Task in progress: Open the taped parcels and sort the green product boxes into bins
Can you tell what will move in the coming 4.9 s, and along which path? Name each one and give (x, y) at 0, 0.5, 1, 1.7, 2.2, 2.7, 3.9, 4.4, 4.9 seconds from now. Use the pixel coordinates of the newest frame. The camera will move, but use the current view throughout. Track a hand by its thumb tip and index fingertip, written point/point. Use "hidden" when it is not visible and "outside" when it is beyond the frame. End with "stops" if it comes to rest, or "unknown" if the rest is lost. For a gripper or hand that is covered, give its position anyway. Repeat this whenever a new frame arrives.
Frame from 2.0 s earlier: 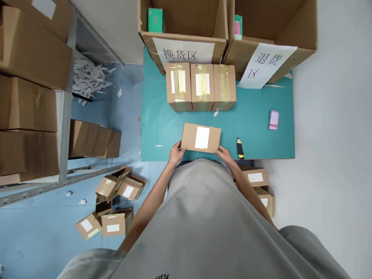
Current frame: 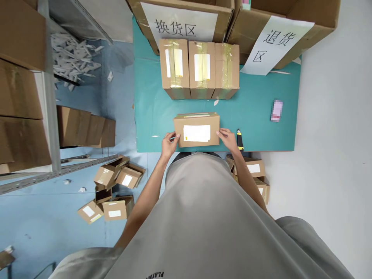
taped cardboard parcel with white labels: (197, 130) (198, 135) (199, 128) (197, 132) (217, 132) (211, 132) (165, 130) (185, 131) (196, 129)
left hand: (179, 135)/(179, 133) (179, 145)/(179, 143) (180, 136)/(178, 136) (178, 132)/(177, 134) (235, 134)/(230, 133) (209, 133)/(206, 133) unknown
right hand: (216, 132)/(215, 132) (216, 143)/(215, 145) (217, 135)/(218, 137) (216, 130)/(216, 134) unknown

